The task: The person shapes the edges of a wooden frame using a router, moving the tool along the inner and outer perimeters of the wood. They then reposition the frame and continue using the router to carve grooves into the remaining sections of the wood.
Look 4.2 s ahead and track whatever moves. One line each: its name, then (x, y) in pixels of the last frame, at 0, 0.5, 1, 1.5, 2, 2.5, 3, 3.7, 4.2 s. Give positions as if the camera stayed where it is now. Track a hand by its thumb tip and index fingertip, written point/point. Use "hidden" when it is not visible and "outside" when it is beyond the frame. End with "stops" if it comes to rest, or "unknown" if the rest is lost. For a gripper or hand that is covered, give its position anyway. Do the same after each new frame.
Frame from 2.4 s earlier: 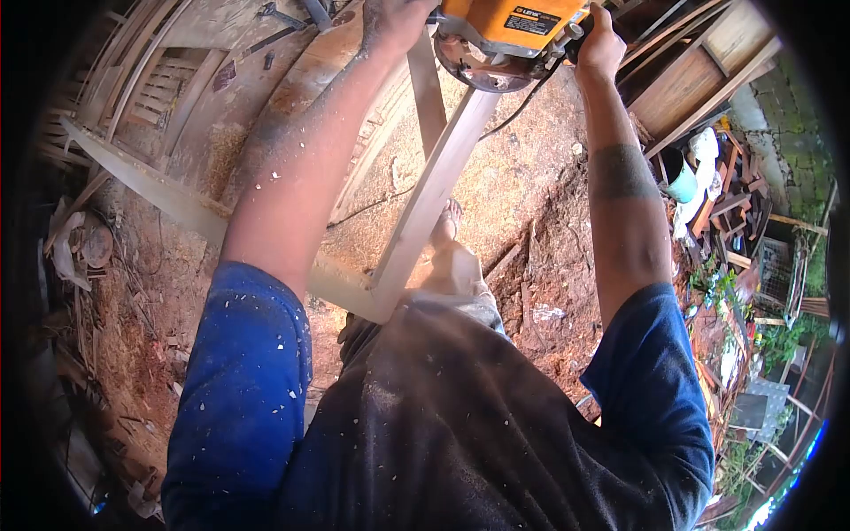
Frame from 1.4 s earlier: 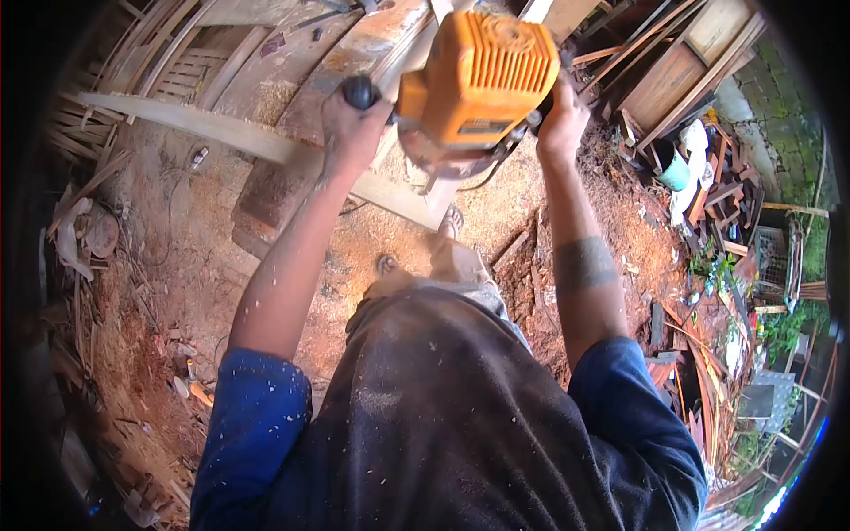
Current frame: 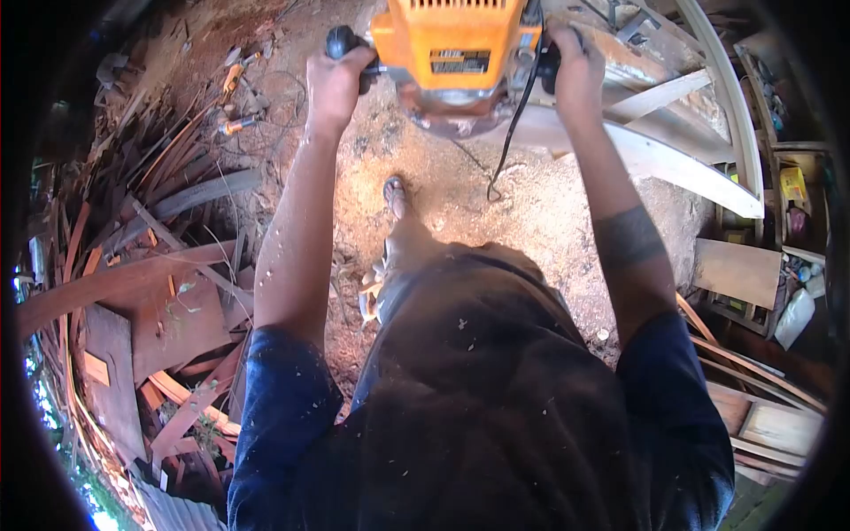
orange electric router: (454, 50) (454, 66) (455, 61) (460, 30) outside outside outside outside outside
left hand: (368, 48)/(374, 51) (366, 47)/(368, 51) (365, 44)/(369, 48) (374, 11)/(378, 16) outside outside outside outside (487, 185)/(484, 183)
right hand: (558, 28)/(545, 32) (557, 23)/(547, 36) (555, 17)/(544, 27) outside outside outside outside outside outside

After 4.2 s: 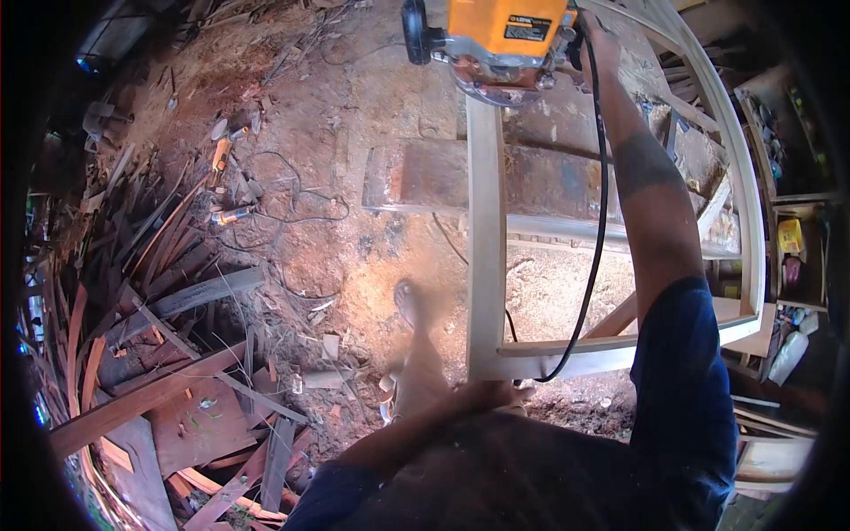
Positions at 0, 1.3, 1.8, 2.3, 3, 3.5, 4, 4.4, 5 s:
orange electric router: (502, 35) (505, 19) outside outside outside outside outside outside outside
left hand: (519, 391)/(515, 381) (435, 8)/(434, 13) outside outside outside outside outside outside outside
right hand: (580, 22)/(575, 19) (576, 17)/(572, 11) outside outside outside outside outside outside outside

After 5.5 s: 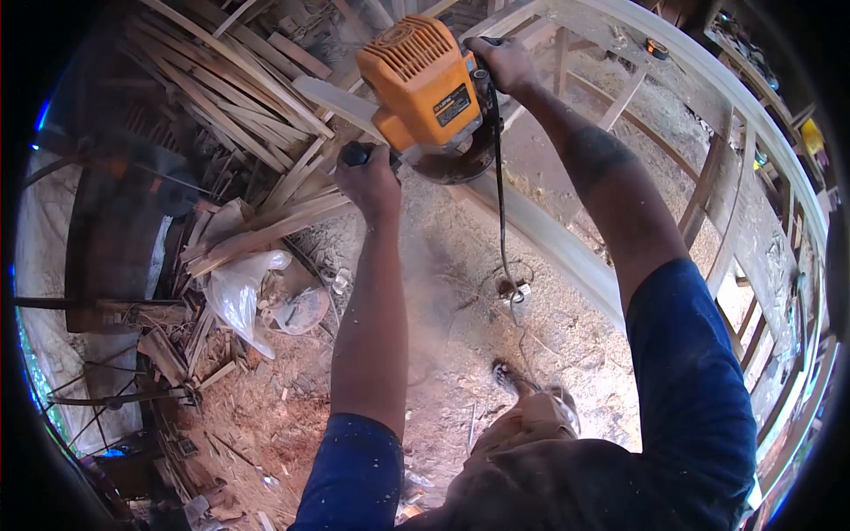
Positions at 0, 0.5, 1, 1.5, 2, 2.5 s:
orange electric router: (425, 97) (371, 77) (324, 62) (293, 57) (278, 53) (280, 48)
left hand: (378, 144)/(372, 152) (333, 120)/(332, 123) (294, 94)/(294, 99) (268, 86)/(267, 89) (255, 77)/(253, 81) (259, 74)/(256, 76)
right hand: (473, 60)/(466, 45) (417, 44)/(413, 36) (362, 32)/(361, 28) (325, 30)/(324, 27) (298, 29)/(308, 27) (299, 13)/(309, 19)

